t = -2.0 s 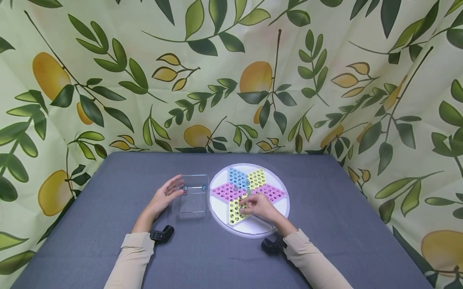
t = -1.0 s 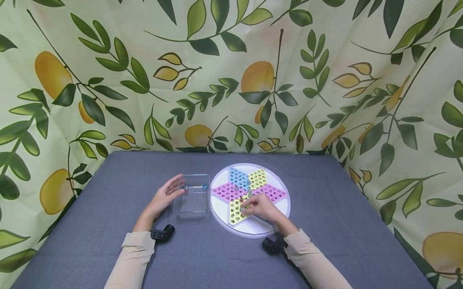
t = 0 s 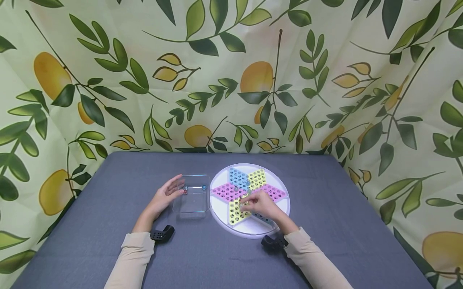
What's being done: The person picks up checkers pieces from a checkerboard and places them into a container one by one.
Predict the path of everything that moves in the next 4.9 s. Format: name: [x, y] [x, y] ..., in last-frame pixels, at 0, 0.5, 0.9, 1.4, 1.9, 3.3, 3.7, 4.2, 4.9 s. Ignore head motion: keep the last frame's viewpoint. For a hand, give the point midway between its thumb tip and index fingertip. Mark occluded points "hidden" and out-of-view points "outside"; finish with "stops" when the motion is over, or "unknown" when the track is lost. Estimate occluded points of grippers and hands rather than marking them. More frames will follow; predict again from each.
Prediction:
light blue glass marble: [241, 206] [237, 202] [231, 200] [221, 198] [214, 201] [206, 199] [183, 214] stops
right hand: [242, 209] [238, 205] [232, 203] [223, 201] [215, 204] [207, 203] [207, 204] [215, 204] [225, 204]

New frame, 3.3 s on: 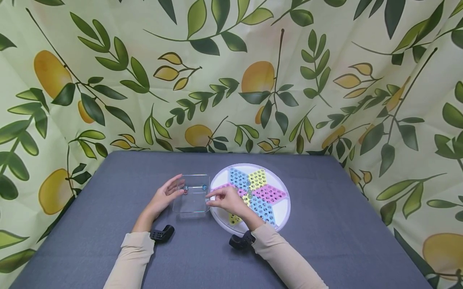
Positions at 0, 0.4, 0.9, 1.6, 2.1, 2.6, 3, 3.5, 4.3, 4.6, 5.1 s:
light blue glass marble: [207, 200] [183, 214] stops
right hand: [207, 203] [208, 204] [215, 204] [226, 204] [233, 204] [239, 202] [241, 203] stops

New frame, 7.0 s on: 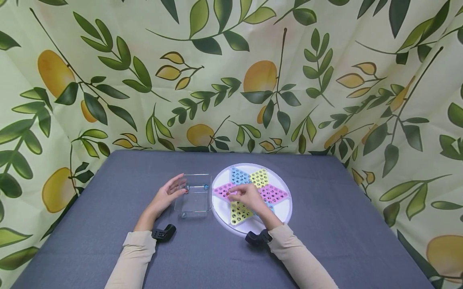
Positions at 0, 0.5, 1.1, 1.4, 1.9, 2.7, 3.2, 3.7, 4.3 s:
red glass marble: [228, 193] [219, 194] [212, 197] [209, 197] [207, 198] [189, 211] stops
right hand: [230, 197] [221, 198] [213, 199] [211, 200] [208, 201] [210, 203] [218, 203] [230, 202] [244, 199]

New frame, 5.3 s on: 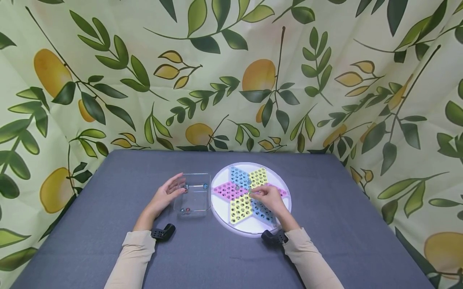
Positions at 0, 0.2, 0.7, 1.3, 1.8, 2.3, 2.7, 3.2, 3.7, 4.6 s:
yellow-green glass marble: [250, 195] [250, 195] [250, 195] [250, 195] [250, 196] [250, 195] [246, 196] [240, 194] [232, 194] [220, 195]
right hand: [253, 195] [254, 196] [254, 197] [254, 198] [253, 198] [253, 200] [249, 199] [242, 197] [233, 198] [223, 197]

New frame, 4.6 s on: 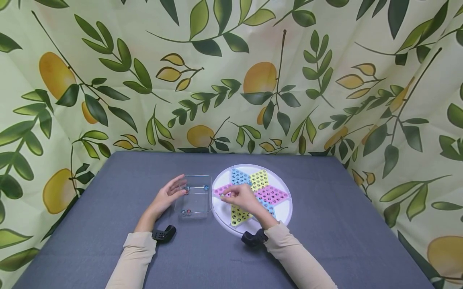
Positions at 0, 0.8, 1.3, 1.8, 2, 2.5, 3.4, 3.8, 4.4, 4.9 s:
yellow-green glass marble: [221, 197] [214, 197] [209, 198] [207, 200] [206, 200] [194, 188] stops
right hand: [224, 199] [215, 198] [210, 199] [208, 201] [208, 202] [209, 200] [221, 198] [228, 195] [242, 190] [250, 188]

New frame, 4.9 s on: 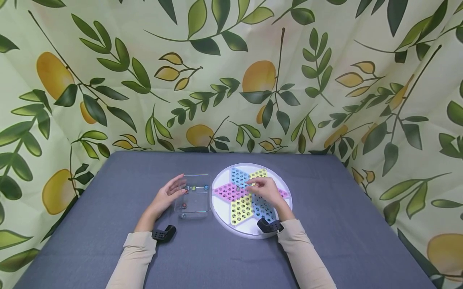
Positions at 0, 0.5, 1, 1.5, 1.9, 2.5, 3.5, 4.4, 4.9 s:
pale green glass marble: hidden [251, 192] [251, 192] [251, 192] [251, 192] [250, 191] [247, 188] [226, 191] [219, 194]
right hand: [249, 187] [252, 189] [253, 191] [253, 192] [253, 192] [253, 192] [249, 189] [227, 194] [221, 196]

